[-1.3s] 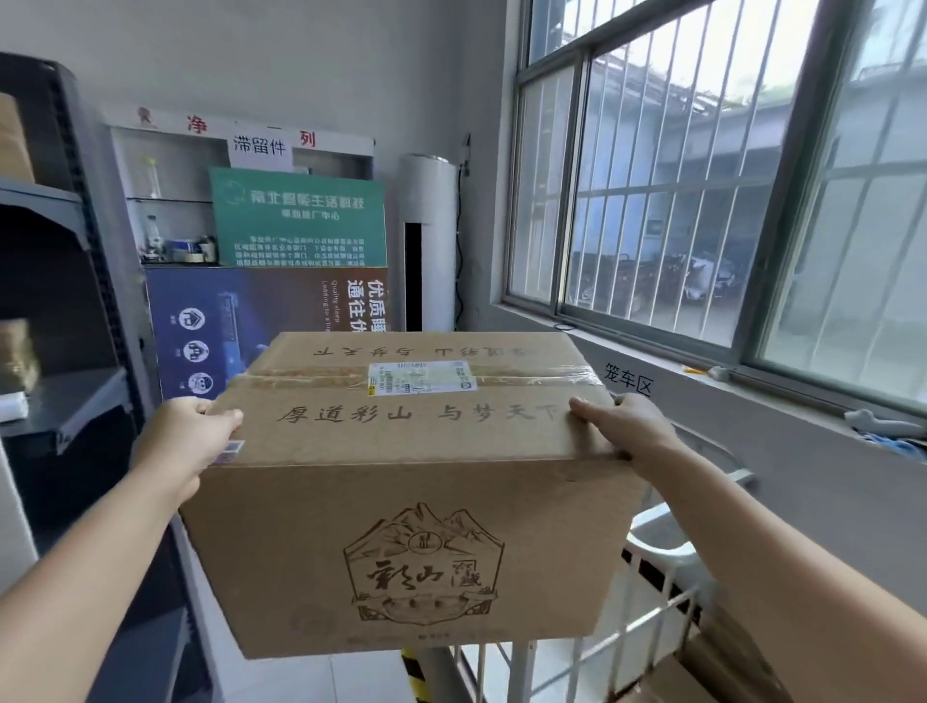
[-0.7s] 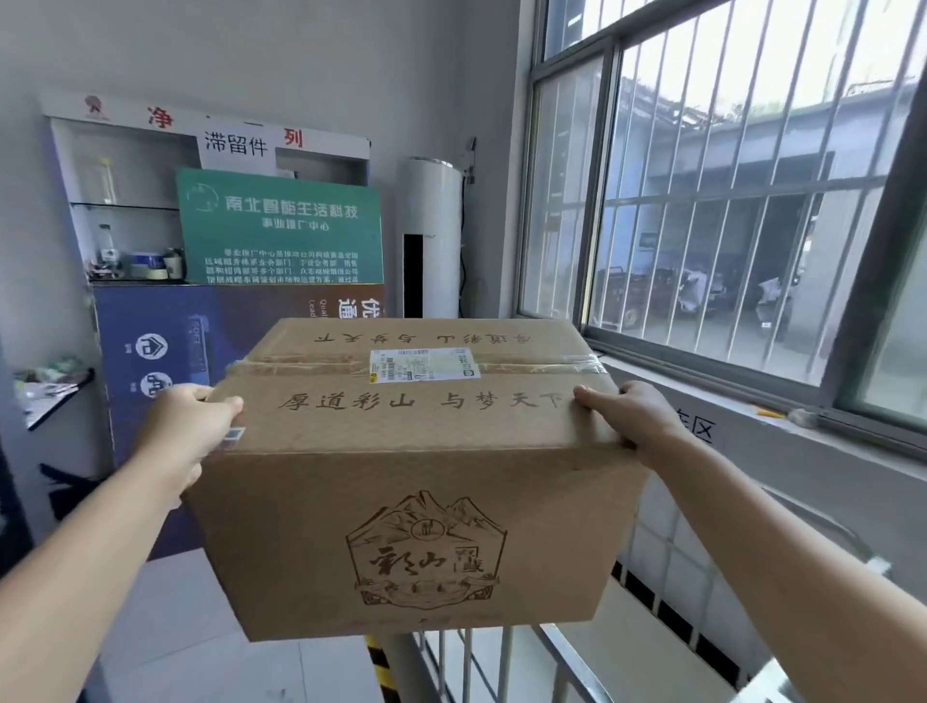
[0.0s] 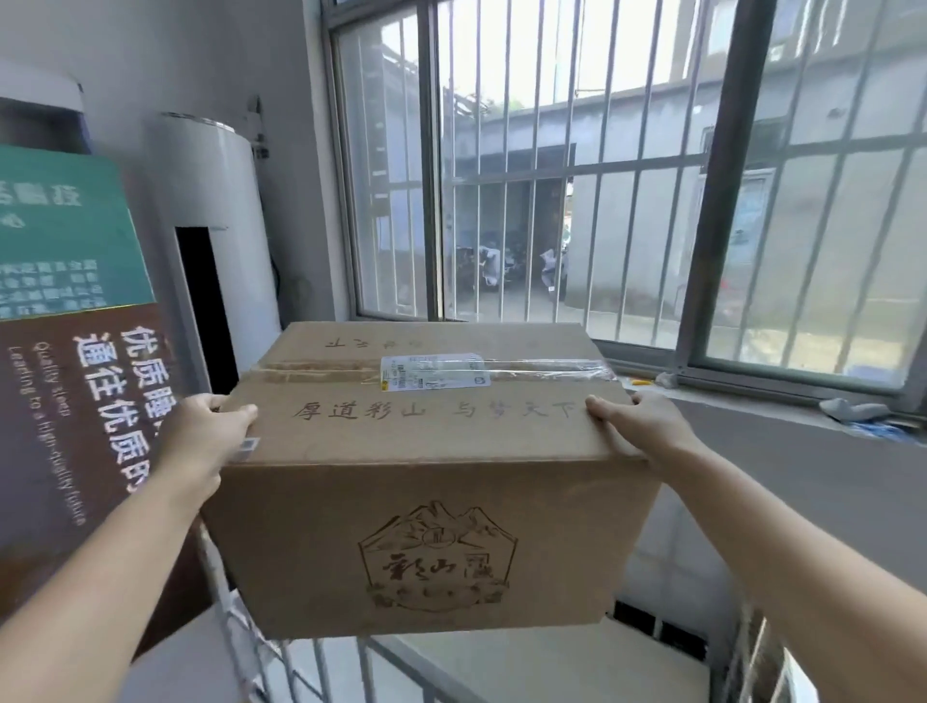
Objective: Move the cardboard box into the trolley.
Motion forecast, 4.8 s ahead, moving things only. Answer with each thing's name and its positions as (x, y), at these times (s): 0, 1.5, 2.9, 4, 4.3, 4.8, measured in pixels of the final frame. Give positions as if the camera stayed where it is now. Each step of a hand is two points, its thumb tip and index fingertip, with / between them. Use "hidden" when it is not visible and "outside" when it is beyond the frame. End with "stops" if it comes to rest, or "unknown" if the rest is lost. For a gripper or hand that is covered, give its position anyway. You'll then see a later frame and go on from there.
cardboard box with mountain logo and calligraphy: (432, 471) (572, 555) (578, 591) (606, 692) stops
left hand: (250, 409)/(248, 411) (500, 533)/(496, 522) (515, 592)/(509, 572) (571, 490)/(569, 490) (617, 486)/(622, 483) (862, 622)/(868, 607)
right hand: (581, 393)/(603, 411) (644, 593)/(663, 593) (642, 660)/(671, 647) (649, 535)/(663, 535) (703, 544)/(723, 550) outside

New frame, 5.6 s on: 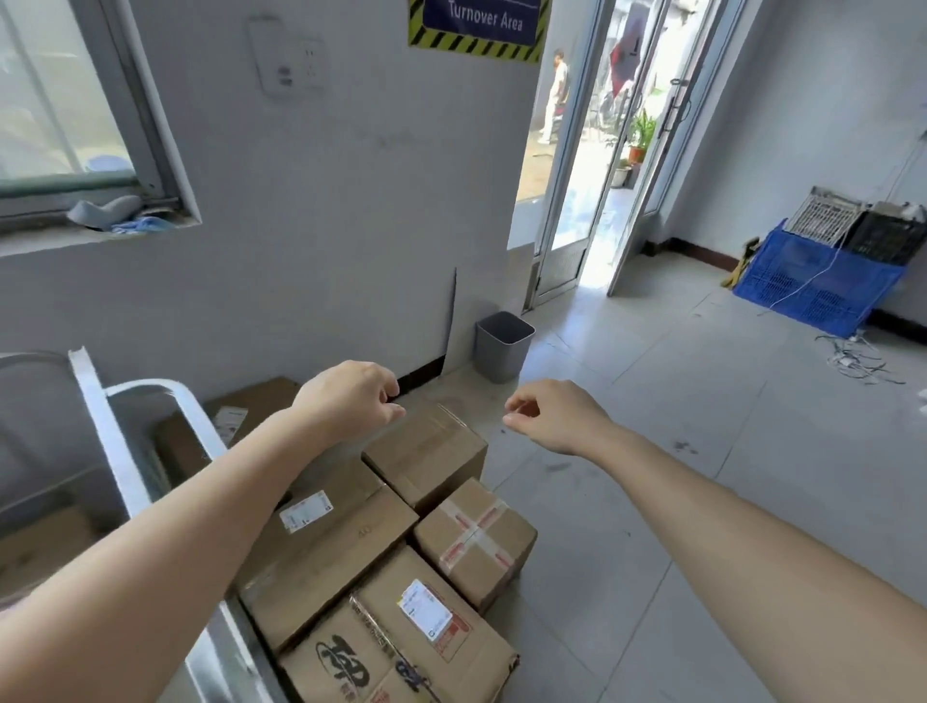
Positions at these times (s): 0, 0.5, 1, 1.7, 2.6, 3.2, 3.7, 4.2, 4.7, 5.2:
cardboard box with TOP logo and red print: (394, 641) (394, 641) (394, 641) (394, 641) (400, 682) outside outside outside hidden hidden
left hand: (405, 400)/(397, 386) (395, 438)/(384, 439) (402, 550)/(398, 558) (463, 686)/(454, 696) outside outside outside outside unknown
right hand: (504, 414)/(506, 405) (453, 416)/(449, 416) (440, 467)/(433, 469) (421, 538)/(420, 538) (383, 605)/(370, 575) (426, 657)/(405, 653) outside outside outside unknown

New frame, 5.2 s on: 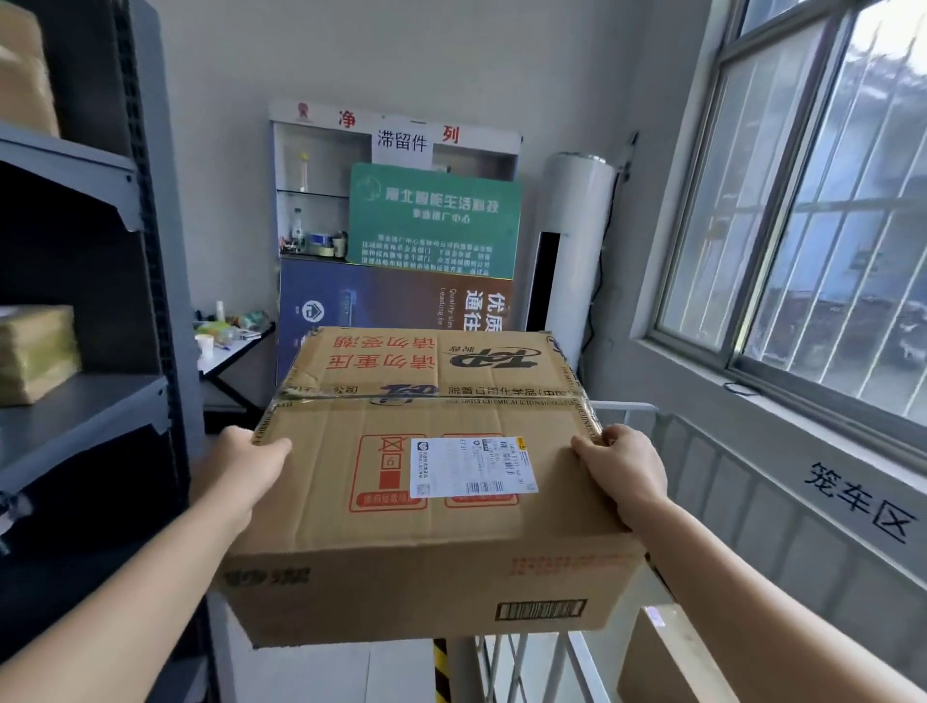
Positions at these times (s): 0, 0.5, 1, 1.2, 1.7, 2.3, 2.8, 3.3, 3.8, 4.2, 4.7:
cardboard box with TOP logo and red print: (432, 471) (496, 378) (567, 370) (591, 371) (620, 401) (619, 452) (623, 506) (627, 547) (622, 563) (627, 558) (630, 514)
left hand: (281, 439)/(277, 459) (409, 339)/(397, 346) (504, 334)/(491, 335) (533, 335)/(523, 337) (582, 367)/(573, 370) (596, 417)/(586, 419) (594, 476)/(593, 469) (594, 518)/(598, 509) (591, 532)/(592, 527) (592, 532)/(597, 526) (619, 507)/(624, 511)
right hand: (576, 435)/(587, 445) (599, 377)/(615, 384) (650, 374)/(671, 381) (667, 380)/(684, 389) (678, 420)/(697, 431) (659, 489)/(672, 497) (645, 548)/(664, 562) (636, 596)/(657, 612) (628, 610)/(649, 630) (626, 605)/(648, 616) (631, 549)/(635, 559)

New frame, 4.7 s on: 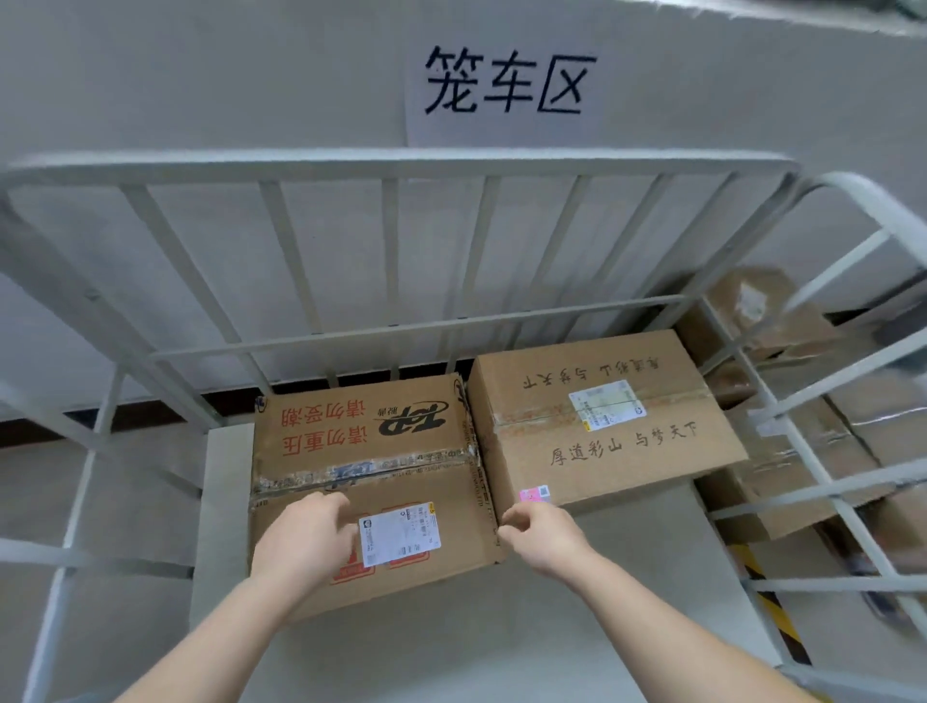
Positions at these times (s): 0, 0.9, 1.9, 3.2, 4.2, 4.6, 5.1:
cardboard box with green text and red 40: (789, 471) (789, 471) (789, 471) (789, 471) (833, 469) outside outside
left hand: (356, 514)/(350, 494) outside outside (924, 490)/(898, 489) (804, 476)/(783, 488) (901, 459)/(874, 471) outside

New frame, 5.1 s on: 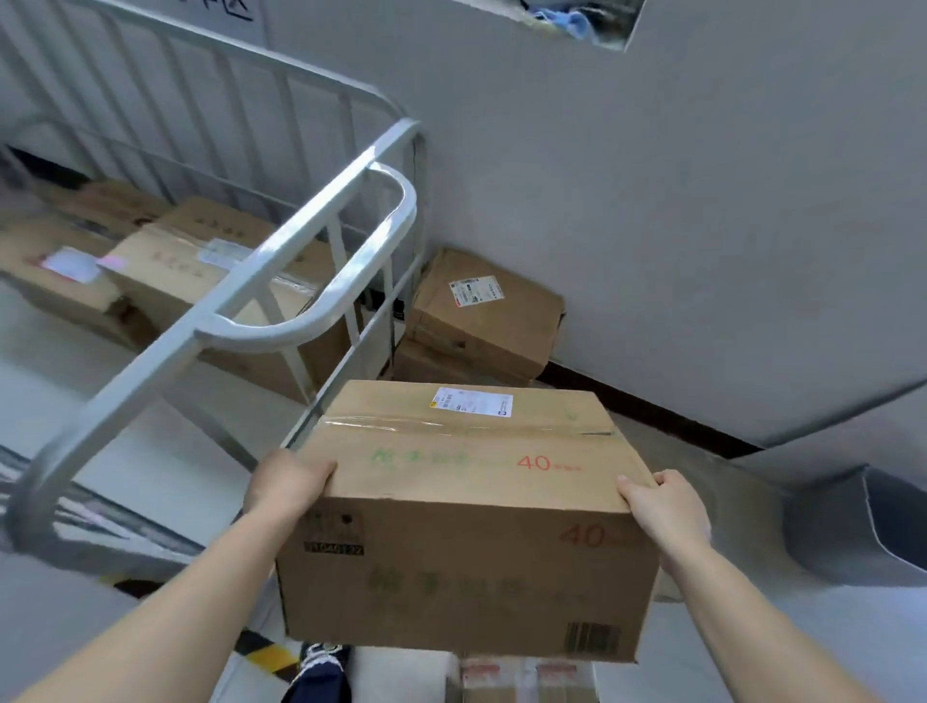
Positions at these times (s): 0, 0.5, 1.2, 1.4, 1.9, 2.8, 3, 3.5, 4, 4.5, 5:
cardboard box with green text and red 40: (471, 507) outside hidden hidden hidden hidden outside outside outside outside (42, 308)
left hand: (330, 456)/(304, 468) outside unknown
right hand: (622, 474)/(644, 483) (528, 595)/(549, 614) outside unknown

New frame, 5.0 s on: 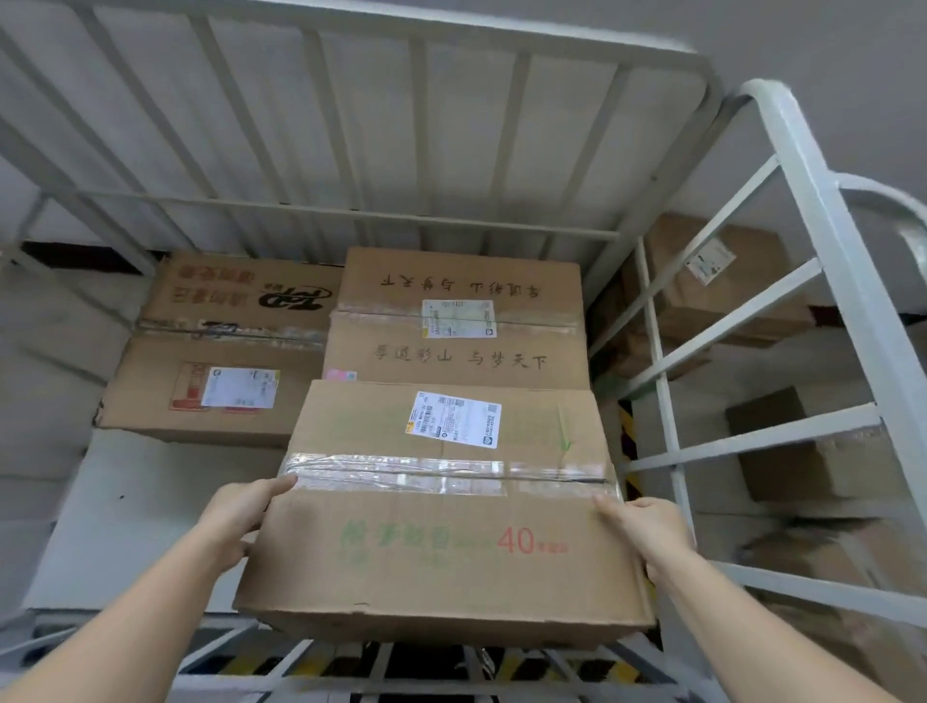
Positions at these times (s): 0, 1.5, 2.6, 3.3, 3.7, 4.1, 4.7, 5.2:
cardboard box with green text and red 40: (452, 507) (444, 500) (490, 537) (490, 537) hidden hidden hidden hidden
left hand: (302, 480)/(293, 491) (344, 511)/(322, 506) (527, 350)/(521, 343) outside outside outside outside (836, 474)/(798, 461)
right hand: (589, 491)/(604, 518) (542, 519)/(561, 524) (746, 461)/(738, 435) unknown

